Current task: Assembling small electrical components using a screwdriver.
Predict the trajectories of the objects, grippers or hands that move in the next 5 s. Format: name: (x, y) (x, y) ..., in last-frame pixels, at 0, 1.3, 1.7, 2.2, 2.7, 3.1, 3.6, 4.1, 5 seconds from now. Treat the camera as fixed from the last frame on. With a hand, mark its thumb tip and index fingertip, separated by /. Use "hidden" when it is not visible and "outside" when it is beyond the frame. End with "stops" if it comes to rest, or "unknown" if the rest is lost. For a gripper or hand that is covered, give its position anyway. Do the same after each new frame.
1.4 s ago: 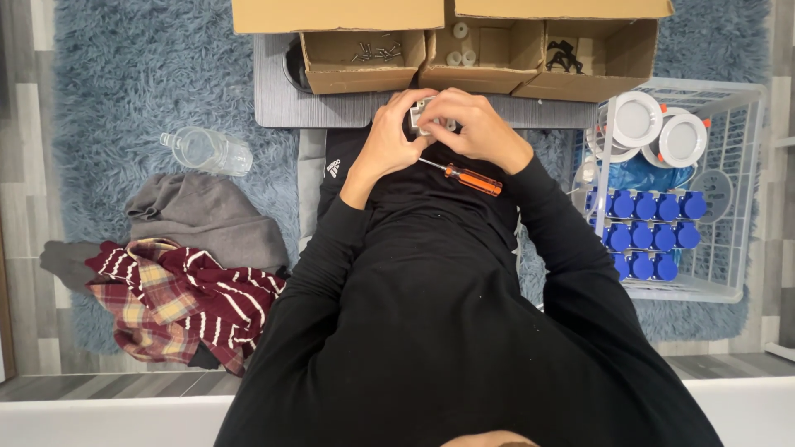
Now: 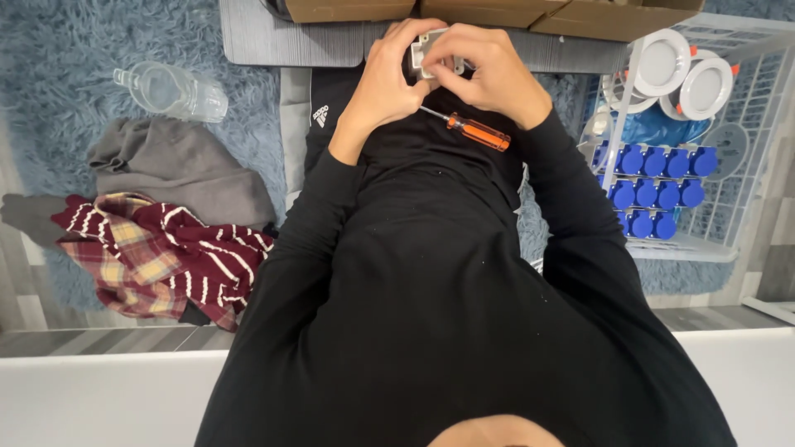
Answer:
left hand: (429, 84)/(443, 30) (433, 84)/(441, 32) (431, 89)/(439, 35) (452, 86)/(441, 13) (453, 86)/(453, 21) (451, 82)/(443, 20) (444, 83)/(439, 26) (443, 85)/(438, 30) (446, 87)/(433, 33)
right hand: (434, 69)/(430, 64) (437, 69)/(433, 66) (434, 72)/(431, 65) (474, 41)/(471, 28) (482, 29)/(476, 28) (478, 29)/(474, 21) (477, 40)/(473, 28) (477, 42)/(474, 35) (446, 41)/(440, 33)

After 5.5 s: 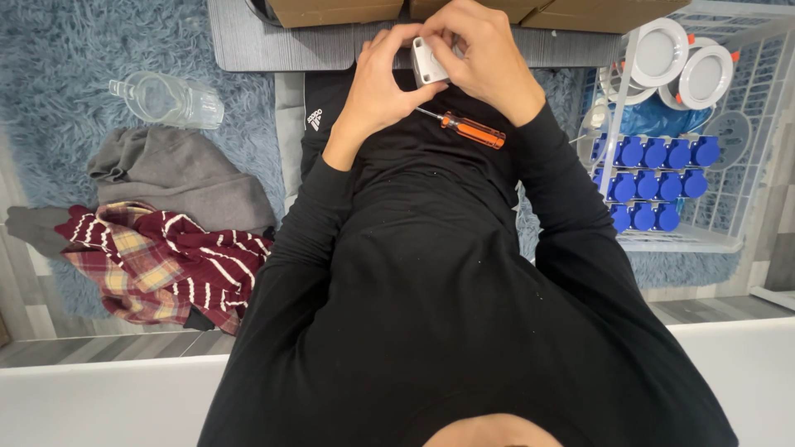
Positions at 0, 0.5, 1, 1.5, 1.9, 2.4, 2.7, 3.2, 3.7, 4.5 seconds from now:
left hand: (442, 88)/(428, 36) (442, 88)/(428, 35) (441, 86)/(428, 36) (441, 80)/(427, 28) (445, 82)/(427, 21) stops

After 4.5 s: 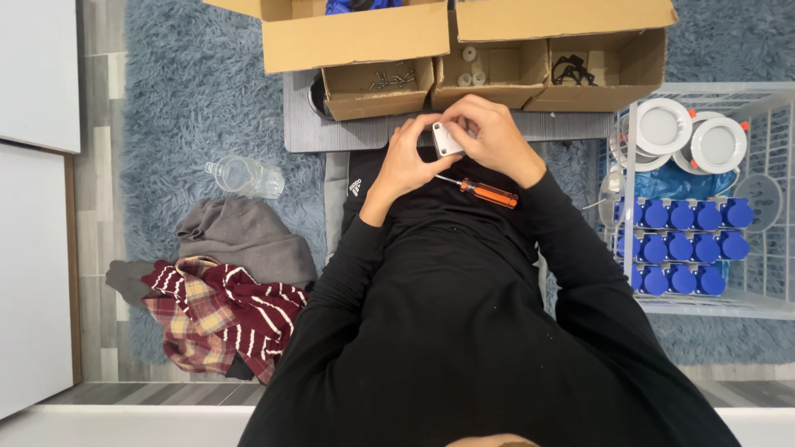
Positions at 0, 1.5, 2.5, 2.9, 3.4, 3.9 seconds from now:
white square plastic socket housing: (448, 138) (447, 158) stops
left hand: (460, 160)/(444, 117) (442, 167)/(438, 130) (442, 173)/(436, 126) (436, 168)/(442, 131) (456, 188)/(438, 125) (454, 181)/(446, 132)
right hand: (449, 124)/(444, 122) (450, 185)/(455, 124) (449, 185)/(447, 139) (450, 182)/(449, 140) (454, 178)/(456, 129) (456, 175)/(459, 123)

